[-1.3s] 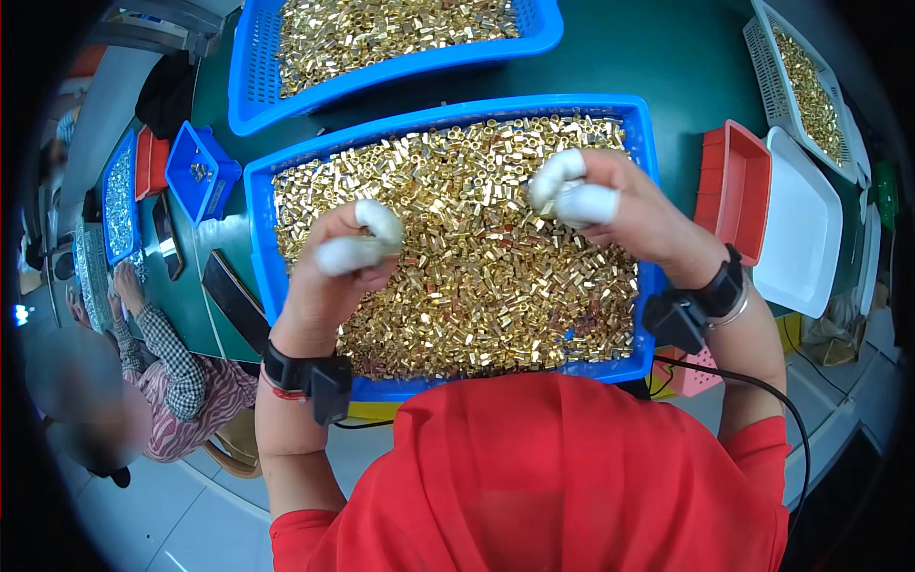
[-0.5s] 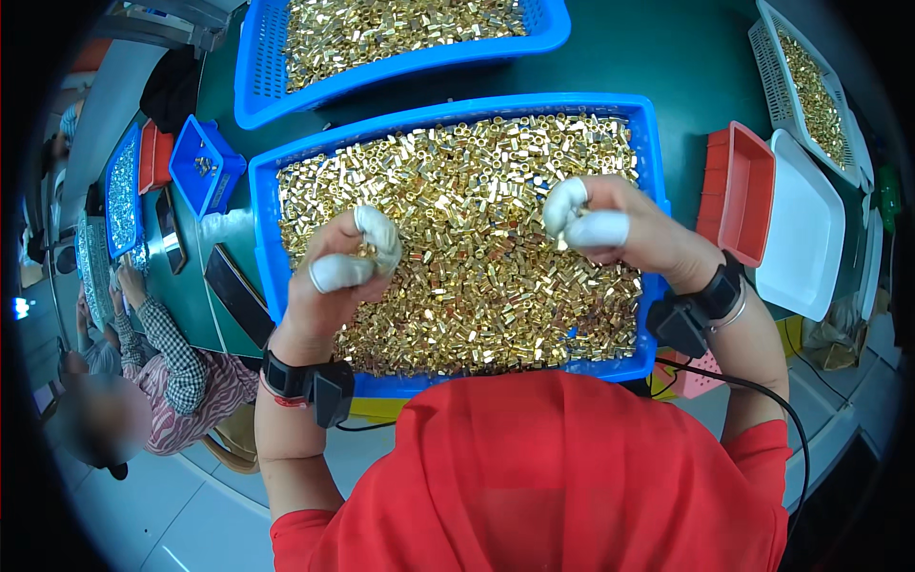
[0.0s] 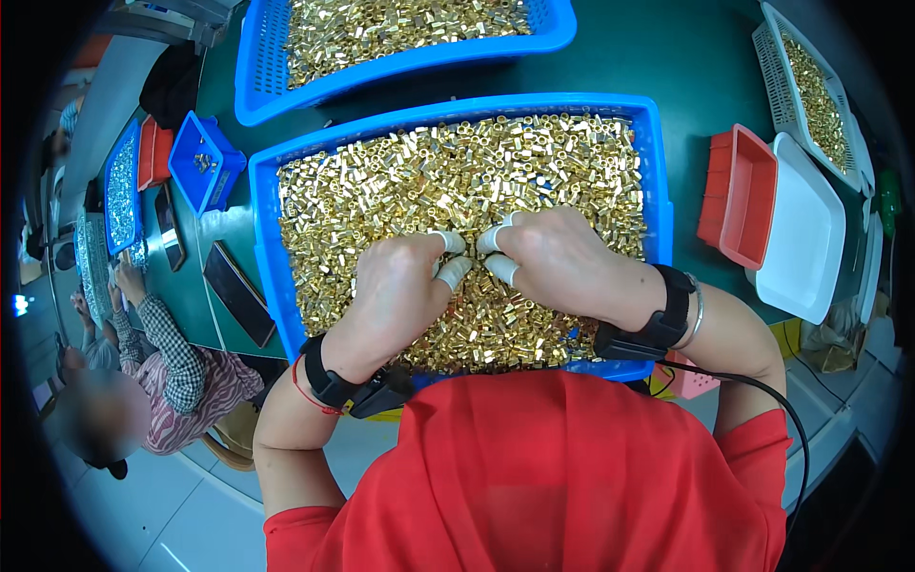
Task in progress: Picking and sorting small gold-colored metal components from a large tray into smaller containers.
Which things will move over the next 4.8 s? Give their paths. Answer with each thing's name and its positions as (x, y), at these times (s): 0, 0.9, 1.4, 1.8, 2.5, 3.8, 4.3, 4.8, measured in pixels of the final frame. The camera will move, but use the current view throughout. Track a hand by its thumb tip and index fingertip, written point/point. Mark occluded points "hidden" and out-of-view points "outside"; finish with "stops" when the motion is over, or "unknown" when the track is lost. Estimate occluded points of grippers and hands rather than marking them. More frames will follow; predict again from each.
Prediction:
small gold metal components: hidden hidden hidden (533, 237) hidden hidden (503, 276) (535, 247)
left hand: (454, 263)/(451, 244) (464, 253)/(466, 235) (417, 228)/(420, 219) (447, 259)/(452, 247) (456, 250)/(455, 241) (486, 292)/(493, 275) (487, 289)/(493, 275) (420, 278)/(436, 284)
right hand: (499, 264)/(498, 249) (512, 258)/(514, 252) (501, 256)/(504, 251) (524, 238)/(526, 235) (534, 270)/(523, 255) (532, 280)/(524, 267) (522, 281)/(515, 271) (567, 246)/(548, 253)

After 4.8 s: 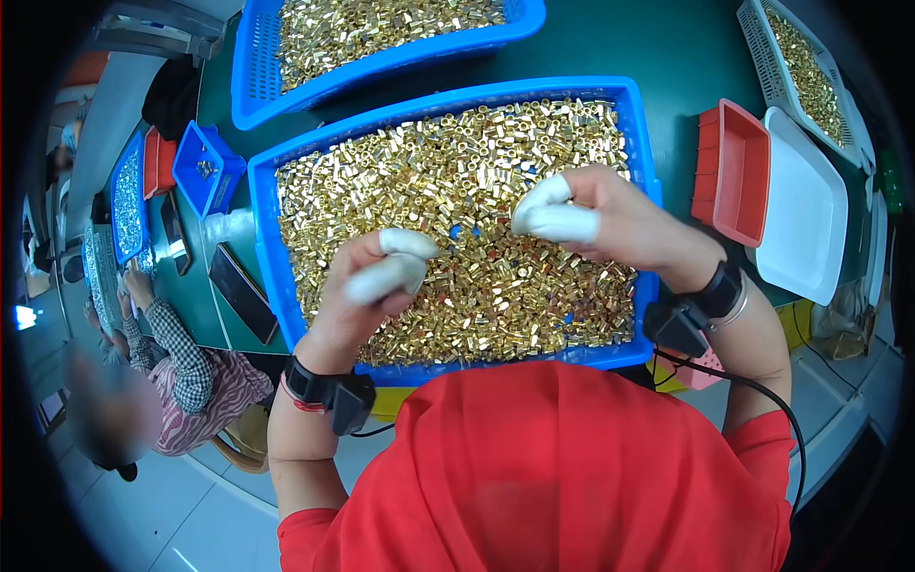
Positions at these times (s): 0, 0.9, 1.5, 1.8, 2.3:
small gold metal components: (518, 229) (495, 253) (514, 243) (527, 236) hidden
left hand: (405, 263)/(422, 269) (457, 280)/(455, 265) (434, 260)/(437, 240) (433, 258)/(443, 236) (430, 264)/(438, 248)
right hand: (548, 226)/(531, 234) (514, 254)/(506, 245) (477, 267)/(486, 254) (515, 233)/(508, 246) (484, 248)/(483, 235)

